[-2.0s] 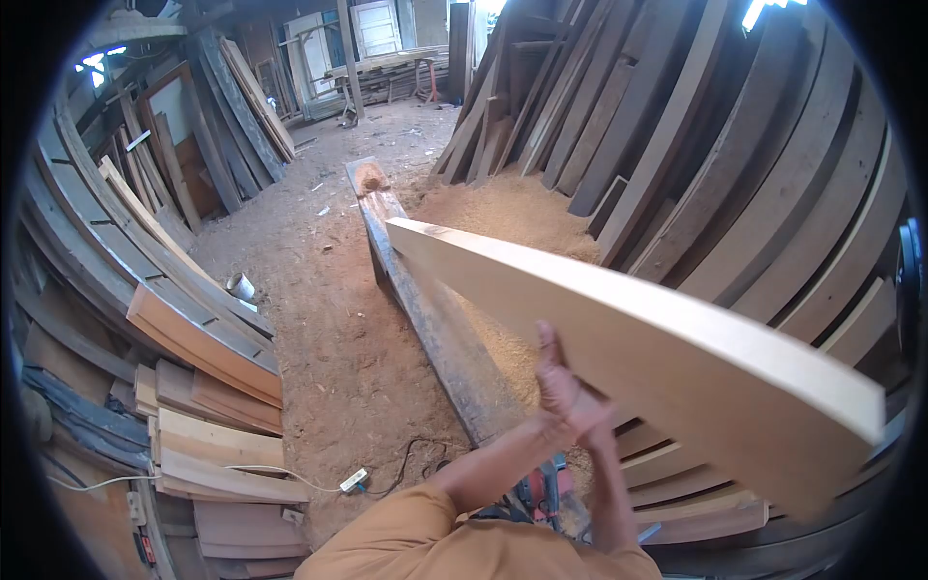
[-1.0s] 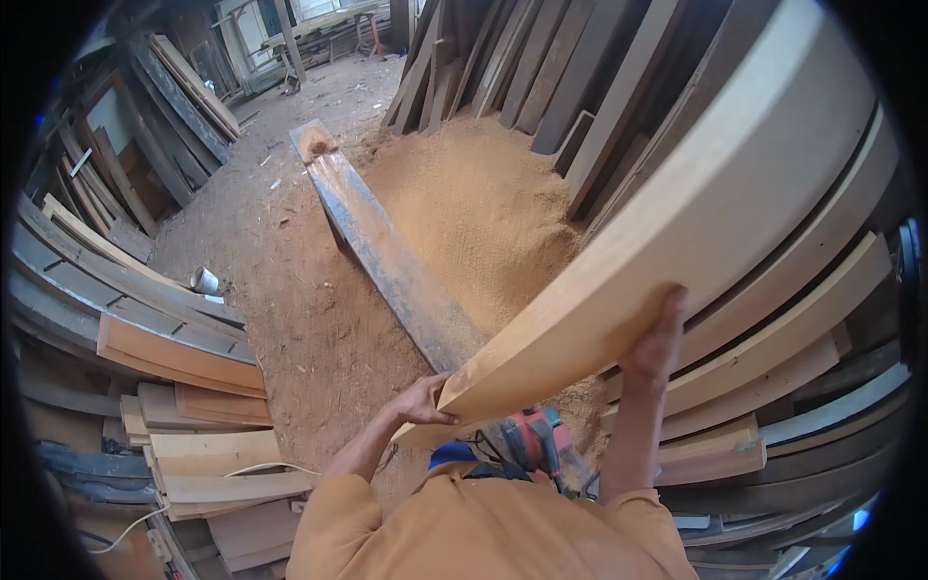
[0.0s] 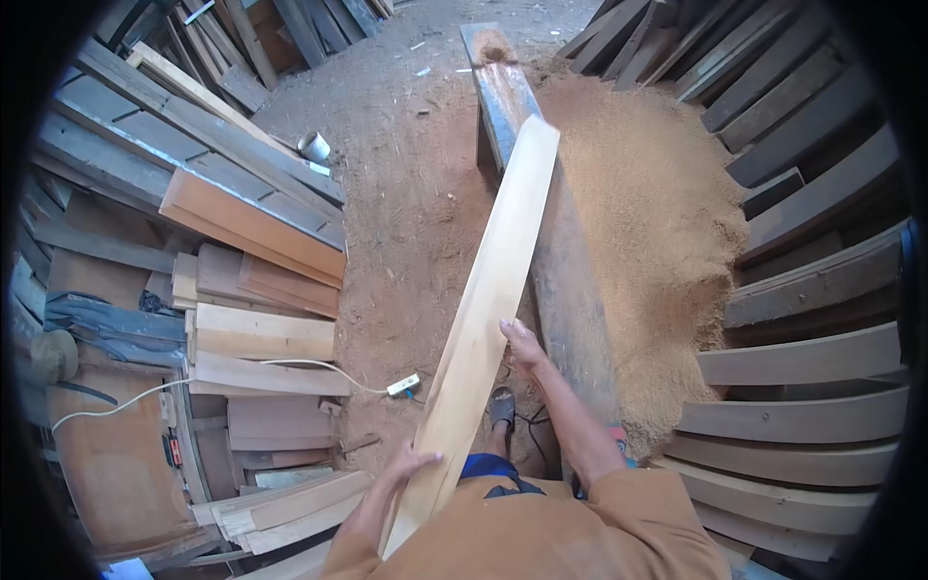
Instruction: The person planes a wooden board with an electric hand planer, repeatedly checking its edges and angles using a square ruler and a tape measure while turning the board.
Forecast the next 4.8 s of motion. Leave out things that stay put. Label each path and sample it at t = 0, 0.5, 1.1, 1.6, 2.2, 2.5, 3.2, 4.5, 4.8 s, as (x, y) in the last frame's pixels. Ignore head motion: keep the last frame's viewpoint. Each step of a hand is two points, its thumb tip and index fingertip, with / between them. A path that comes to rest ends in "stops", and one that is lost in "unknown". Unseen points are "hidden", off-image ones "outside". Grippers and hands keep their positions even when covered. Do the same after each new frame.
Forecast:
long pale wooden board: (493, 283) (522, 277) (549, 274) (567, 306) (562, 301) (562, 320) (500, 225) (597, 194) (599, 196)
red electric hand planer: (619, 447) (619, 447) (619, 447) (619, 447) (619, 447) (619, 447) (599, 463) stops
left hand: (442, 458)/(434, 442) (496, 376)/(486, 346) (480, 473)/(479, 458) (536, 476)/(538, 466) (562, 473)/(565, 459) (539, 499)/(585, 484) outside/(696, 563) (649, 536)/(756, 509) (650, 544)/(759, 520)
right hand: (503, 319)/(494, 316) (509, 358)/(480, 365) (525, 409)/(522, 407) (534, 480)/(532, 479) (565, 489)/(567, 489) (621, 511)/(613, 500) (621, 537)/(622, 520) (609, 532)/(611, 519) (610, 528)/(611, 515)

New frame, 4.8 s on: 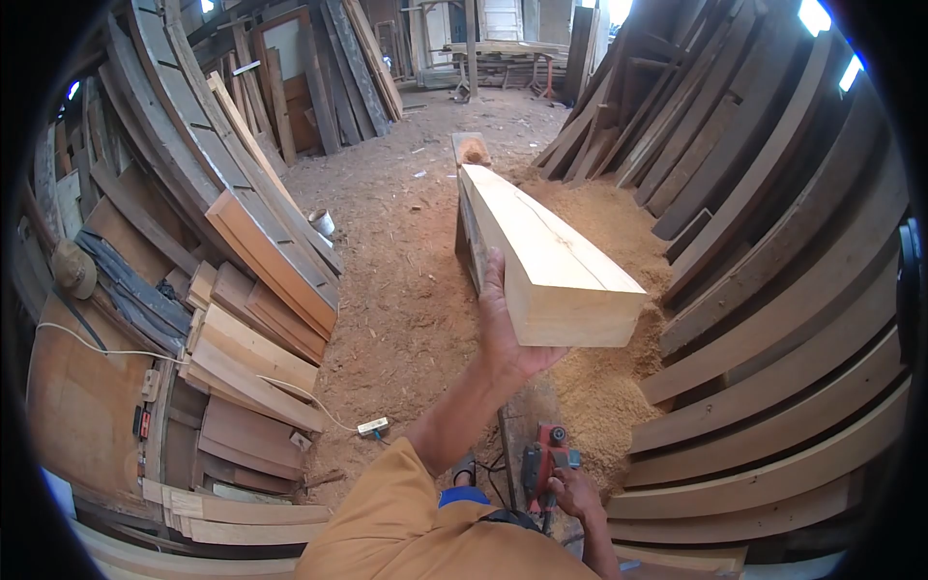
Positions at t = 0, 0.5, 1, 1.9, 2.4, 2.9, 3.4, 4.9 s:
long pale wooden board: (518, 225) (518, 230) (499, 274) (506, 274) (503, 265) (503, 265) (506, 279) (507, 299)
red electric hand planer: (550, 464) (550, 463) (553, 464) (535, 419) (514, 369) (510, 294) (571, 429) (555, 469)
left hand: (497, 253)/(558, 237) (500, 255)/(562, 243) (512, 414)/(529, 421) (496, 485)/(500, 480) (490, 487)/(493, 479) (482, 442)/(478, 436) (518, 408)/(496, 397) (506, 463)/(495, 437)
right hand: (552, 482)/(554, 476) (551, 482)/(556, 474) (546, 466)/(571, 454) (540, 408)/(542, 402) (513, 350)/(514, 361) (508, 269)/(506, 284) (570, 415)/(569, 421) (573, 469)/(565, 474)

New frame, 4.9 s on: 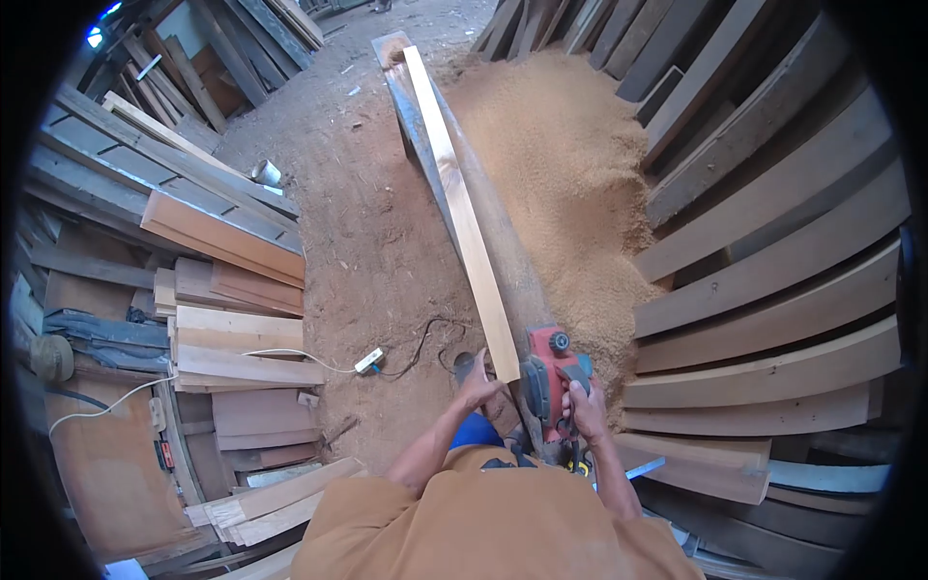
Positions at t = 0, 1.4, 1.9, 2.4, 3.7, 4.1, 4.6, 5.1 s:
long pale wooden board: (457, 196) (436, 175) (439, 185) (467, 208) (441, 177) (434, 163) (455, 185) (468, 193)
red electric hand planer: (555, 378) (566, 395) stops
metal try square with dark handle: (639, 470) (639, 470) (639, 470) (626, 473) (423, 217) (414, 216) (500, 204) (664, 412)
left hand: (502, 378)/(484, 350) (357, 281)/(336, 262) (365, 309)/(366, 304) (434, 355)/(436, 357) (428, 384)/(437, 371) (426, 379)/(441, 371) (435, 386)/(441, 372) (446, 342)/(429, 324)
right hand: (573, 381)/(567, 387) (580, 366)/(587, 376) (627, 438)/(627, 448) (578, 503)/(591, 499) (468, 241)/(468, 240) (467, 241)/(462, 235) (517, 258)/(517, 256) (638, 416)/(634, 422)

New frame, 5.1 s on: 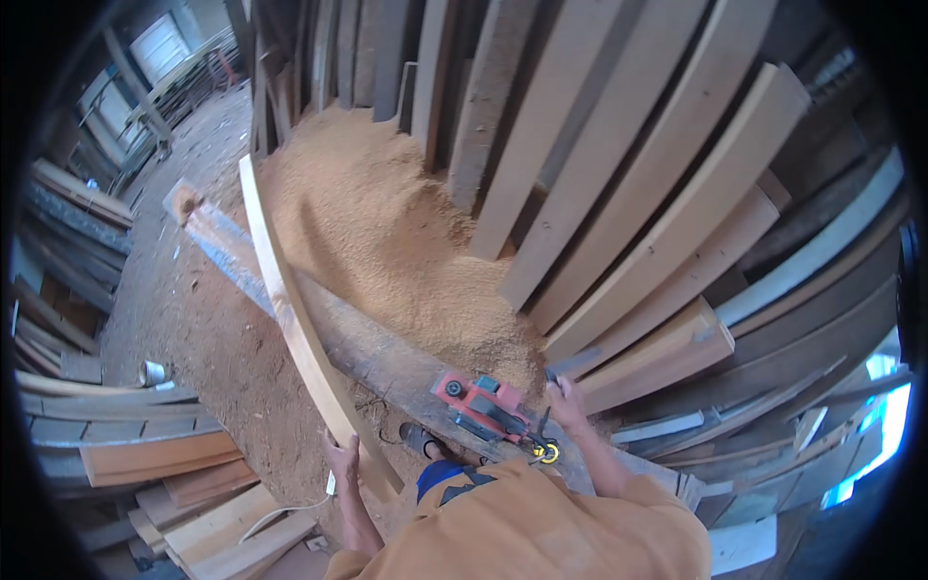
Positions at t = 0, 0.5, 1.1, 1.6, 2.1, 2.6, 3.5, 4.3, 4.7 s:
long pale wooden board: (287, 307) (296, 306) (291, 318) (291, 317) (306, 309) (325, 311) (317, 299) (295, 316) (279, 271)
metal try square with dark handle: (566, 367) (633, 465) stops
left hand: (356, 436)/(335, 430) (357, 426)/(333, 426) (355, 443)/(330, 439) (341, 487)/(317, 480) (289, 459)/(252, 453) (255, 409)/(221, 401) (267, 388)/(238, 378) (310, 315)/(302, 321) (314, 286)/(294, 290)
right hand: (550, 382)/(552, 388) (601, 469)/(603, 473) (605, 433)/(609, 435) (521, 337)/(526, 338) (449, 298)/(457, 294) (440, 240)/(444, 202) (448, 202)/(437, 169) (491, 339)/(491, 317) (456, 347)/(467, 320)

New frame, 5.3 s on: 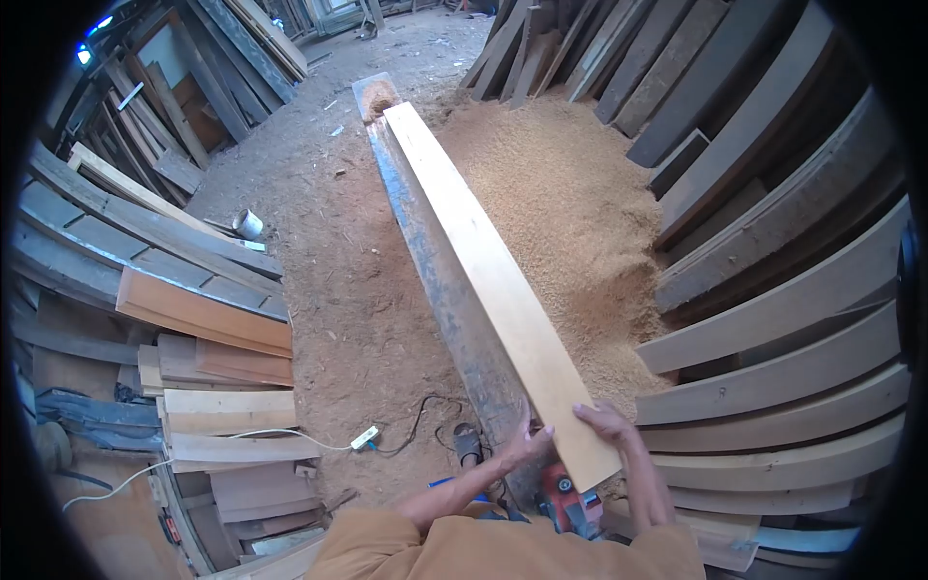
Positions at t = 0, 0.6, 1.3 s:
long pale wooden board: (476, 246) (449, 321) (453, 342)
left hand: (552, 428)/(523, 397) (469, 431)/(455, 414) (476, 460)/(483, 456)
right hand: (575, 408)/(568, 407) (608, 455)/(610, 453) (573, 566)/(595, 557)

